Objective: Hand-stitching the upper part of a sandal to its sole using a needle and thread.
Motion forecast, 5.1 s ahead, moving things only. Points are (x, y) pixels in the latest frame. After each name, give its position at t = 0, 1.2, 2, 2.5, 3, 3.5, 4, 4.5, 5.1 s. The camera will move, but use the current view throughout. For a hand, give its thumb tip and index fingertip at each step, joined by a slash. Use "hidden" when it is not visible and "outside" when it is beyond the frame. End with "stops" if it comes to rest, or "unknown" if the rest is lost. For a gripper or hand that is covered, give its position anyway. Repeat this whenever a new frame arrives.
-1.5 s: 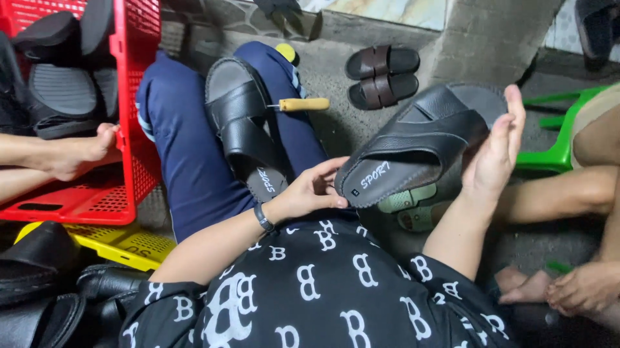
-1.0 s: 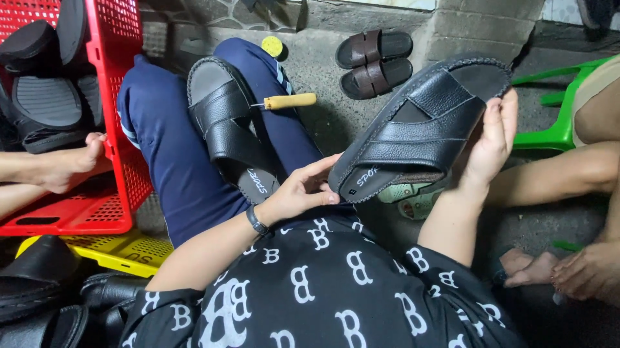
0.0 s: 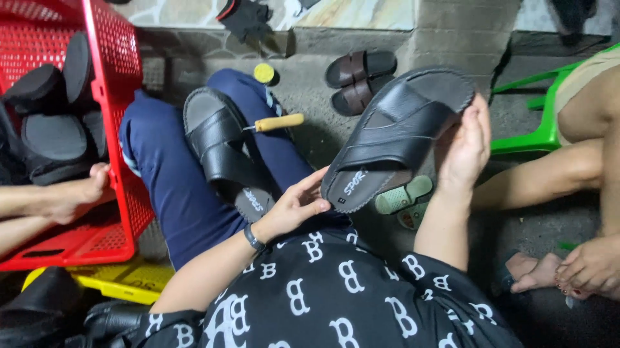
black cross-strap sandal: (397, 138) outside outside stops
black cross-strap sandal: (225, 152) (225, 152) (225, 152) (265, 158) (304, 153) (313, 153) (320, 159) (304, 167) (260, 166)
wooden-handled stitching awl: (277, 123) (277, 123) (269, 126) (316, 144) hidden hidden hidden hidden hidden
left hand: (333, 208)/(333, 164) (335, 223)/(345, 203) (216, 203)/(178, 171) (242, 204)/(198, 164) (278, 240)/(246, 161) (275, 265)/(238, 172) (274, 271)/(237, 178) (263, 268)/(219, 178) (251, 198)/(217, 165)
right hand: (475, 110)/(468, 90) (355, 94)/(357, 81) (260, 145)/(247, 135) (297, 149)/(290, 131) (339, 137)/(337, 118) (357, 127)/(359, 104) (368, 126)/(374, 99) (374, 141)/(383, 106) (307, 150)/(288, 135)

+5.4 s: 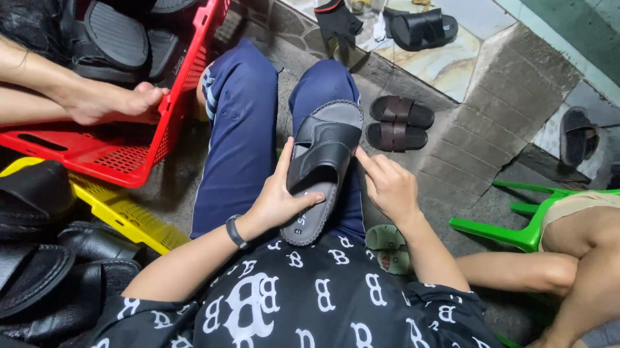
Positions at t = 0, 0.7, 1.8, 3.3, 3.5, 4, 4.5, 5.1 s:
black cross-strap sandal: (322, 169) (323, 169) (388, 174) (324, 160) (315, 153) (317, 159) (307, 159) (311, 161)
left hand: (327, 195)/(292, 132) (326, 195)/(294, 133) (360, 247)/(336, 144) (274, 189)/(280, 166) (285, 116)/(292, 109) (297, 126)/(295, 122) (271, 123)/(262, 126) (310, 110)/(321, 115)
right hand: (369, 169)/(357, 152) (357, 160)/(356, 143) (417, 167)/(425, 151) (351, 143)/(351, 131) (343, 137)/(344, 125) (351, 148)/(347, 136) (346, 151)/(341, 139) (343, 159)/(340, 146)

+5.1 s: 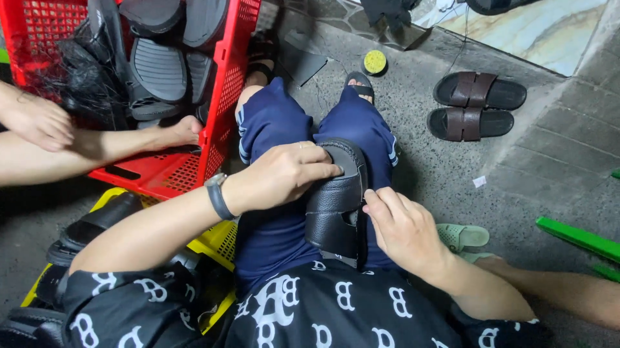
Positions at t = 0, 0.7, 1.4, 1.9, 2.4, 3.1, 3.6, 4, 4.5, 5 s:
black cross-strap sandal: (336, 201) (328, 196) (324, 193) (323, 192) (323, 192) (331, 192) (327, 194) (334, 193) (334, 194) (326, 192)
thin dark thread: hidden hidden (346, 184) (313, 161) (351, 197) hidden hidden hidden hidden hidden
left hand: (322, 171)/(335, 174) (312, 177)/(330, 165) (296, 150)/(315, 140) (272, 123)/(269, 117) (277, 105)/(288, 131) (339, 194)/(351, 142) (344, 193)/(359, 154) (307, 167)/(306, 165) (330, 165)/(330, 162) (318, 168)/(325, 159)
right hand: (367, 209)/(363, 195) (412, 203)/(384, 182) (367, 197)/(364, 195) (484, 156)/(468, 138) (359, 177)/(335, 163) (379, 188)/(354, 178) (356, 188)/(352, 186) (368, 197)/(363, 186) (366, 198)/(364, 183) (419, 199)/(393, 177)

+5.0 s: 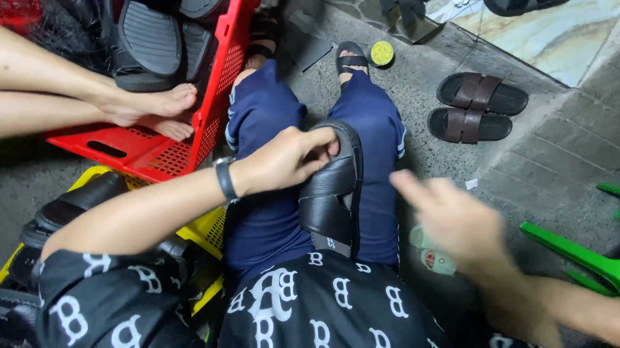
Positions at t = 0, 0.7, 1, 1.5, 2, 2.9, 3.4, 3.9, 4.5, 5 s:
black cross-strap sandal: (331, 189) (333, 186) (333, 186) (333, 186) (339, 188) (346, 189) (350, 189) (342, 190) stops
thin dark thread: hidden (388, 181) (378, 186) (368, 185) hidden hidden hidden hidden hidden hidden
left hand: (325, 162)/(333, 153) (210, 83)/(213, 75) (307, 163)/(293, 157) (280, 102)/(282, 100) (348, 192)/(365, 146) (357, 195)/(368, 151) (325, 157)/(323, 128) (331, 150)/(336, 144) stops
right hand: (426, 201)/(401, 177) (396, 218)/(407, 222) (378, 193)/(400, 196) (378, 190)/(364, 165) (386, 188)/(362, 176) (368, 185)/(359, 180) (349, 267)/(339, 255) (320, 251)/(320, 249) (318, 249)/(319, 249) (323, 256)/(317, 252)

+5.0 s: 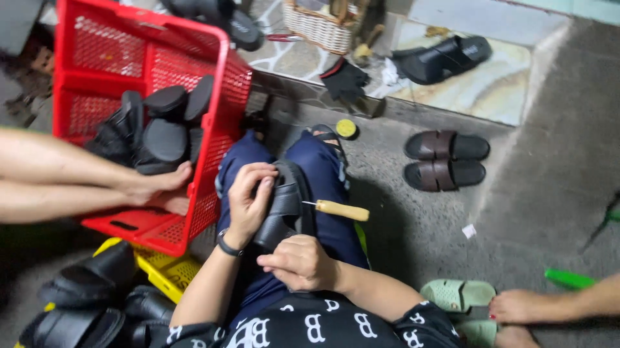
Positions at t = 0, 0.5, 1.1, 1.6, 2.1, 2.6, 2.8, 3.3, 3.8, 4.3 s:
wooden-handled stitching awl: (341, 210) (341, 210) (341, 210) (331, 208) (320, 207) (331, 208) (335, 208) (358, 225) (252, 285) (262, 300)
left hand: (268, 177)/(275, 176) (266, 178)/(272, 177) (270, 182)/(275, 176) (270, 187)/(272, 185) (281, 178)/(288, 177) (282, 198)/(281, 180) (279, 196)/(280, 182) (220, 182)/(233, 161) (271, 306)/(260, 262) (273, 321)/(250, 270)
right hand: (267, 266)/(259, 260) (266, 265)/(256, 262) (268, 270)/(257, 263) (315, 211)/(309, 196) (322, 210)/(310, 201) (309, 213)/(308, 200) (332, 215)/(314, 199) (339, 236)/(330, 213) (250, 294)/(248, 272) (263, 302)/(255, 286)

